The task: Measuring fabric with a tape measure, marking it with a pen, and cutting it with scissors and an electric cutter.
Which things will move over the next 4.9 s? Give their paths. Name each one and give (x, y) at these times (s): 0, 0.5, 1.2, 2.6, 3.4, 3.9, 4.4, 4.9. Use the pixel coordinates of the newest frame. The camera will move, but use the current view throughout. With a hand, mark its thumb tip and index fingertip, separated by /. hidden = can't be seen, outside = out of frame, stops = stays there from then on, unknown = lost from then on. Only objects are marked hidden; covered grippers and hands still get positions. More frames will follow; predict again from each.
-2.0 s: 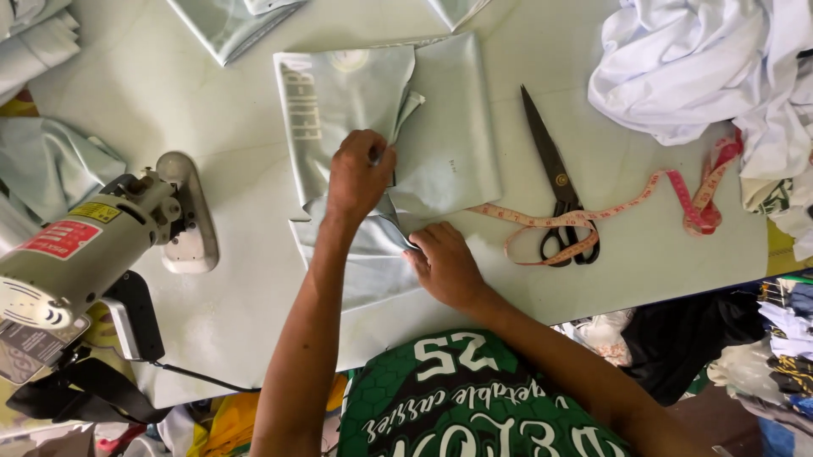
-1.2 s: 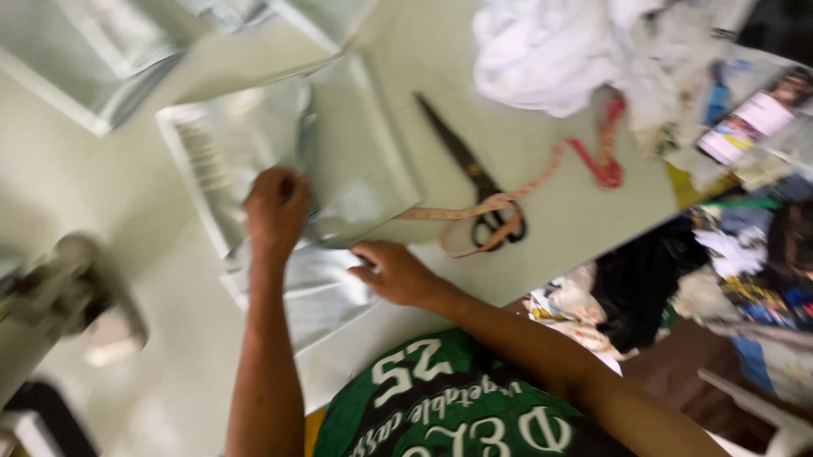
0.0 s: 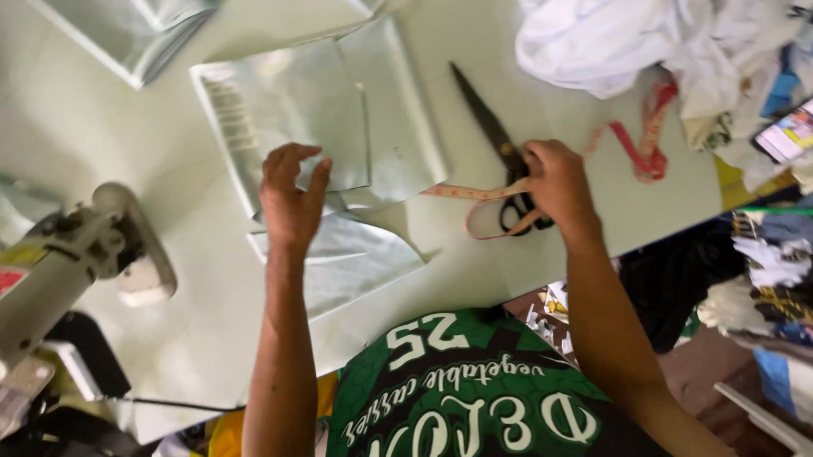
small pale grey-green sleeve piece: (343, 260) (344, 271) (311, 301) (303, 302) stops
ballpoint pen: hidden hidden (479, 204) (353, 315) stops
left hand: (326, 163)/(318, 152) (347, 281)/(336, 266) (318, 320)/(299, 301) (318, 314)/(289, 297) stops
right hand: (527, 159)/(525, 149) (526, 158)/(522, 134) (483, 214)/(476, 180) (335, 312)/(330, 313) stops

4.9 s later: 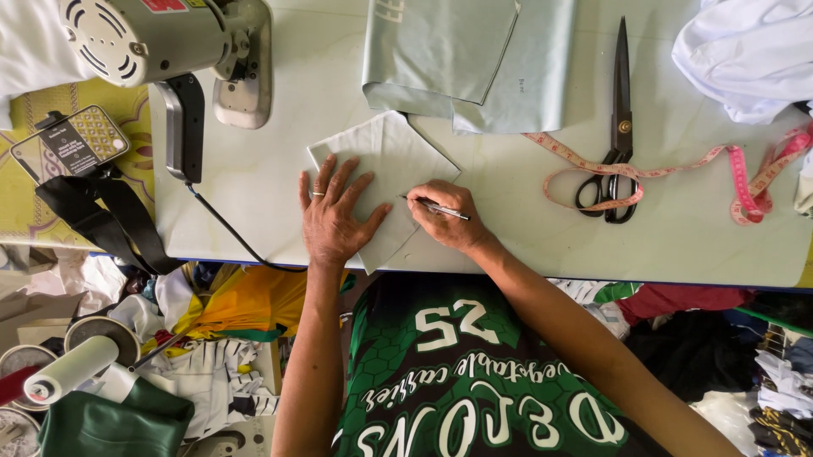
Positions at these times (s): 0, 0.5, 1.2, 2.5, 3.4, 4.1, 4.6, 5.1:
pale grey-green fabric panel with lettering: (466, 60) (466, 60) (466, 60) (466, 60) (478, 26) (439, 49) (447, 60) (445, 62)
small pale grey-green sleeve piece: (384, 184) (384, 184) (384, 184) (396, 190) (455, 34) hidden hidden hidden
ballpoint pen: (437, 207) (440, 208) (441, 208) (606, 224) (701, 239) stops
left hand: (390, 203)/(372, 177) (390, 203)/(372, 177) (390, 203)/(372, 176) (358, 179)/(344, 174) (384, 35)/(361, 34) (407, 79)/(397, 81) (416, 56)/(413, 59) (420, 29)/outside
right hand: (413, 201)/(410, 202) (416, 200)/(413, 203) (415, 196)/(414, 201) (624, 195)/(622, 183) (552, 80)/(575, 69) (412, 135)/(403, 125) (512, 161)/(523, 134) (519, 157)/(525, 133)

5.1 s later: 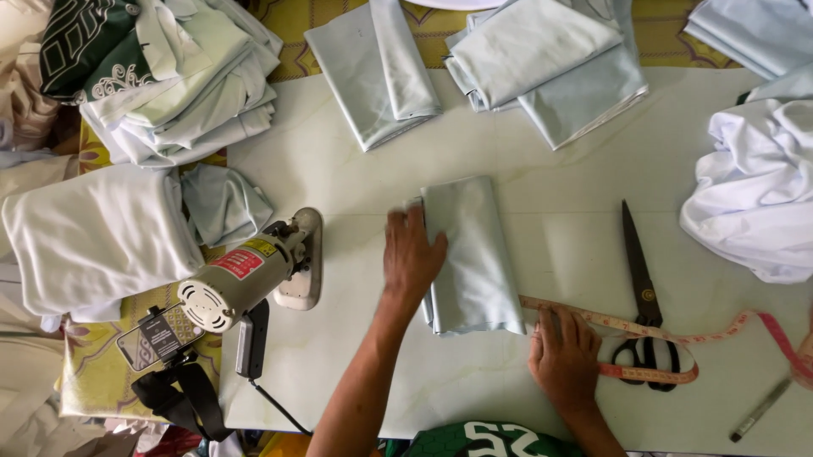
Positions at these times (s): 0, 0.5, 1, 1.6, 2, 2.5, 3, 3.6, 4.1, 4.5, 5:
pale grey-green jersey panel with ornate print: (372, 72) (357, 97) (349, 112) (383, 122) (394, 122) (413, 127) (423, 124) (415, 125) (381, 128) (357, 122) (347, 103)
left hand: (438, 236)/(420, 212) (374, 146)/(360, 160) (367, 142)/(368, 136) (390, 149)/(390, 137) (464, 148)/(462, 129) (435, 148)/(410, 138) (384, 122)/(388, 127) (393, 120)/(394, 125) (460, 141)/(452, 136) (415, 171)/(390, 138) (432, 183)/(406, 155)
right hand: (542, 330)/(544, 310) (543, 330)/(543, 310) (539, 331)/(542, 308) (541, 328)/(543, 309) (543, 331)/(545, 311) (541, 330)/(544, 310) (543, 328)/(546, 308) (538, 329)/(541, 310) (536, 335)/(542, 311) (545, 335)/(550, 313) (576, 300)/(573, 300)

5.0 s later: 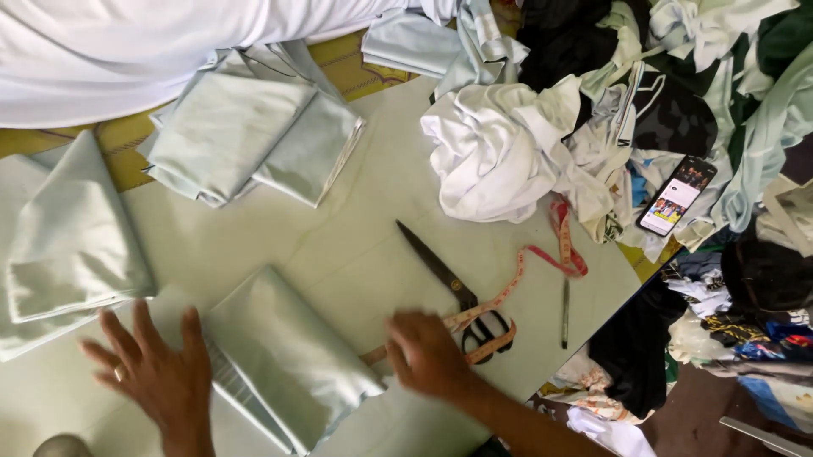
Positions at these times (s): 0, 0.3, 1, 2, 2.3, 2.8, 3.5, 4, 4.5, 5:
pale grey-green fabric panel with lettering: (290, 359) (290, 359) (234, 360) (202, 369) (202, 369) (202, 369) (202, 369) (212, 364) (340, 434) (358, 450)
pink tape measure: (502, 298) (502, 298) (502, 298) (527, 281) (507, 267) stops
large black scissors: (456, 287) (456, 287) (456, 287) (482, 243) (480, 235) stops
folded pale blue-grey fabric bundle: (412, 44) (412, 44) (416, 49) outside outside outside outside outside outside outside
left hand: (191, 315)/(139, 303) (219, 355)/(171, 352) (174, 354)/(125, 343) (341, 447)/(334, 435) outside outside (328, 442)/(318, 439) (205, 387)/(189, 375) outside outside
right hand: (393, 339)/(391, 341) (404, 88)/(400, 45) (446, 68)/(427, 54) (470, 297)/(465, 282) (387, 425)/(388, 387) (424, 396)/(419, 363) (406, 411)/(400, 385) (384, 412)/(382, 392) (395, 395)/(384, 386) (375, 433)/(323, 434)

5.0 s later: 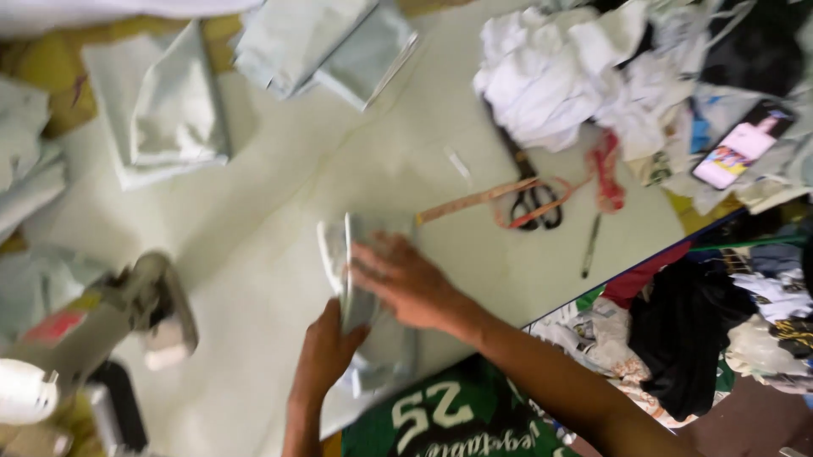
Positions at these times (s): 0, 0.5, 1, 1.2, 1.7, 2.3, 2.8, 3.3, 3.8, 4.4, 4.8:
pale grey-green fabric panel with lettering: (375, 298) (385, 226) outside (458, 7) (458, 7) (458, 7) (458, 7) (458, 7) hidden hidden hidden
pink tape measure: (553, 190) (553, 190) (553, 190) (553, 190) (539, 213) (567, 204) (569, 188) (566, 192) stops
pale grey-green jersey panel with ornate print: (159, 104) (159, 104) (159, 104) (159, 104) (159, 104) (159, 104) (169, 100) (235, 184) (327, 244) (340, 273) (343, 270)
folded pale blue-grey fabric bundle: (379, 371) (393, 219) (454, 19) (455, 39) (455, 39) (455, 39) (455, 39) (455, 39) hidden hidden hidden
left hand: (363, 328)/(350, 315) (270, 283)/(239, 269) (277, 270)/(253, 263) (282, 272)/(256, 262) (468, 320)/(466, 294) (331, 212)/(335, 213) (167, 133)/(130, 135) (255, 251)/(248, 231) (417, 312)/(413, 285) (377, 311)/(332, 283) (272, 324)/(265, 321)
right hand: (391, 288)/(348, 270) (390, 208)/(392, 216) outside (454, 136)/(457, 121) (461, 240)/(450, 222) (517, 213)/(524, 195) (521, 200)/(526, 198) (518, 195)/(524, 196) (516, 200)/(525, 205) (393, 261)/(391, 249) (354, 277)/(359, 271)

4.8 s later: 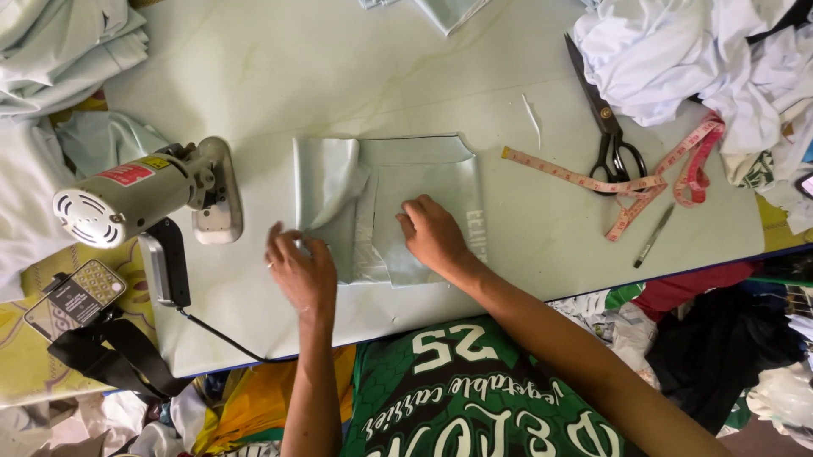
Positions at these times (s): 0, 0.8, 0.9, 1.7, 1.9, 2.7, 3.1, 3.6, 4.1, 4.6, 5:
pink tape measure: (648, 184) (648, 184) (648, 184) (651, 190) (643, 188) (583, 232) (586, 230) (613, 237) (566, 179) (561, 176) (670, 106)
pale grey-green jersey panel with ornate print: (387, 209) (399, 213) (407, 215) (400, 199) stops
left hand: (311, 244)/(305, 240) (371, 206)/(347, 180) (374, 205)/(350, 178) (418, 195)/(417, 169) (432, 182)/(428, 163) (429, 178)/(435, 158) stops
right hand: (399, 218)/(405, 213) (526, 227)/(527, 223) (540, 230)/(543, 223) (579, 180)/(581, 176) (521, 164)/(518, 159) (469, 203)/(468, 199) (471, 205)/(469, 199) (517, 190)/(515, 174) (557, 178)/(556, 167) (559, 177)/(557, 169) (647, 141)/(648, 142)

